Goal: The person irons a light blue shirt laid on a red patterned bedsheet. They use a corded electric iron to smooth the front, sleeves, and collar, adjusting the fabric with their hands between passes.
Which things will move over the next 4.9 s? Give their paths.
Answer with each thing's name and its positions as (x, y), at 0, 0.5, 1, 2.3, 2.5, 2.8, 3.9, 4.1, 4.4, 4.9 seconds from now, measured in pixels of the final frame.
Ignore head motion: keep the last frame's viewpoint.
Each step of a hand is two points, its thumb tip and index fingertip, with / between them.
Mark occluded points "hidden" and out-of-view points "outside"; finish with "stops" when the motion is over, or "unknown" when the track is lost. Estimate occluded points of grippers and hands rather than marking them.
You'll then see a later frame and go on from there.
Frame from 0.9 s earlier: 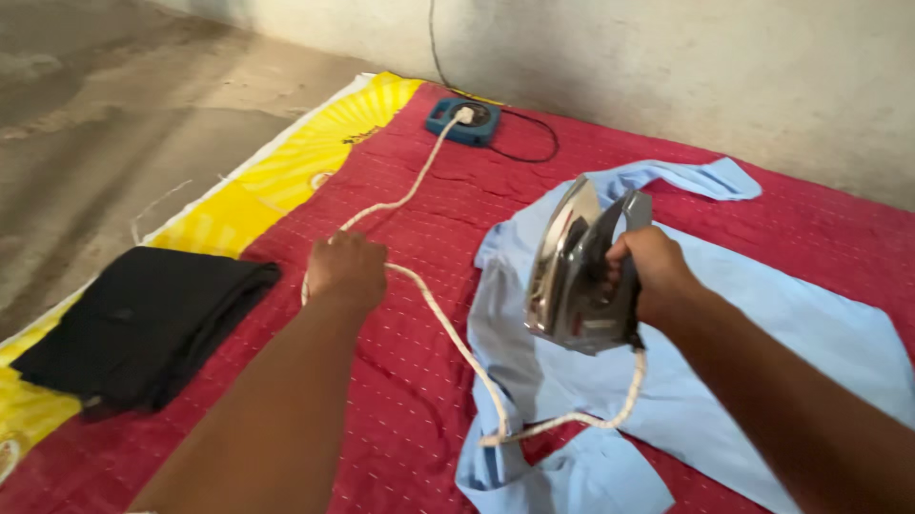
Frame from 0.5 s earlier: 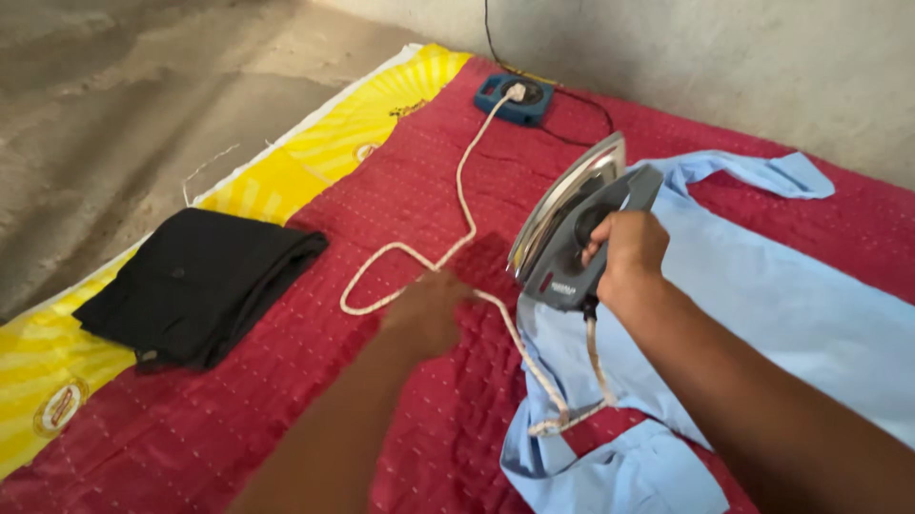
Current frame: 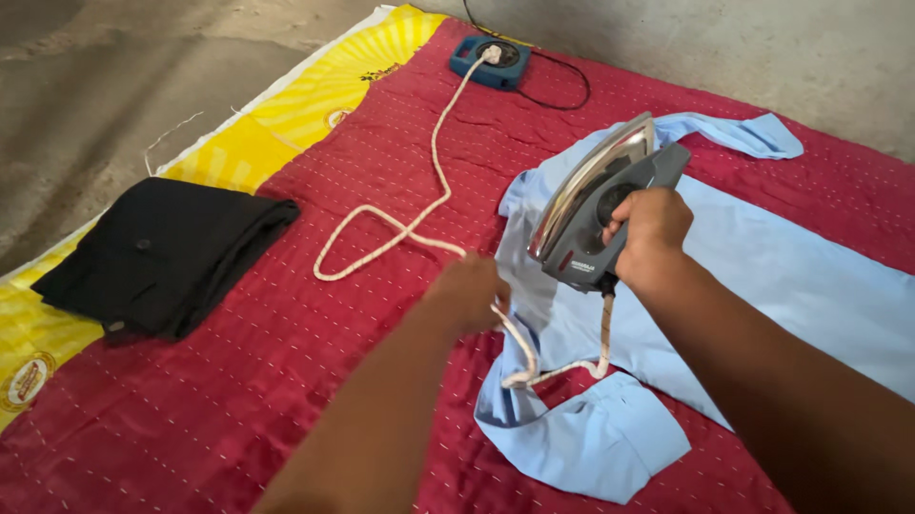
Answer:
grey electric iron: (606, 206) (608, 204) (562, 190) (416, 232) (405, 228) (395, 225) (399, 225) (409, 224) (403, 231) (390, 226)
white braided iron cord: (429, 243) (332, 245) (249, 281) stops
left hand: (493, 329)/(502, 313) (345, 263)/(344, 248) (399, 276)/(403, 273) (324, 330)/(320, 307) (323, 328)/(320, 306) (332, 327)/(325, 302) (344, 326)/(338, 300) (345, 328)/(339, 303) (345, 327)/(341, 307) (345, 329)/(343, 312)
right hand: (624, 205)/(631, 203) (631, 202)/(635, 200) (578, 211)/(585, 190) (439, 267)/(436, 247) (432, 266)/(424, 241) (420, 265)/(419, 234) (421, 257)/(424, 238) (427, 254)/(429, 235) (425, 258)/(424, 237) (415, 251)/(417, 226)

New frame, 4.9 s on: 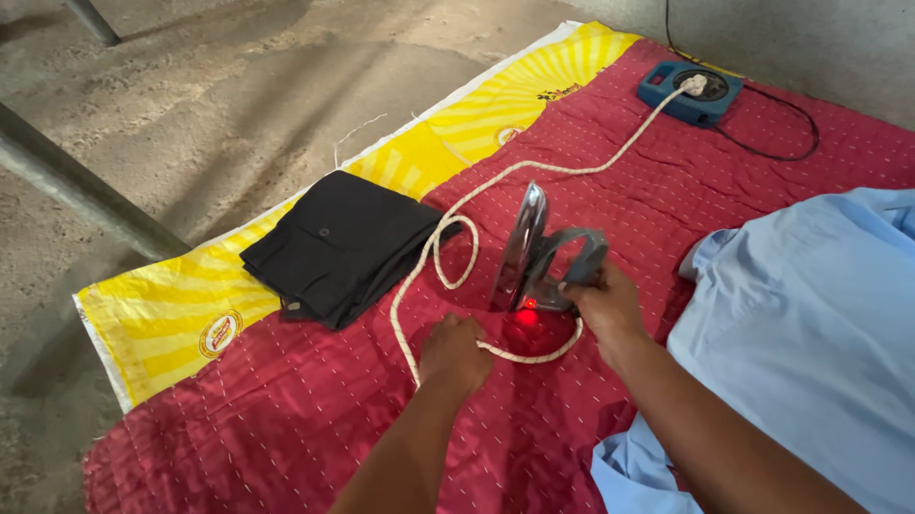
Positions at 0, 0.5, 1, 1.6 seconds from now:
grey electric iron: (543, 258) (556, 247) (609, 239) (604, 224)
left hand: (481, 353)/(481, 334) (484, 355)/(485, 342) (508, 353)/(509, 339) (509, 348)/(510, 334)
right hand: (566, 290)/(571, 263) (571, 283)/(580, 280) (587, 288)/(613, 274) (581, 284)/(605, 268)

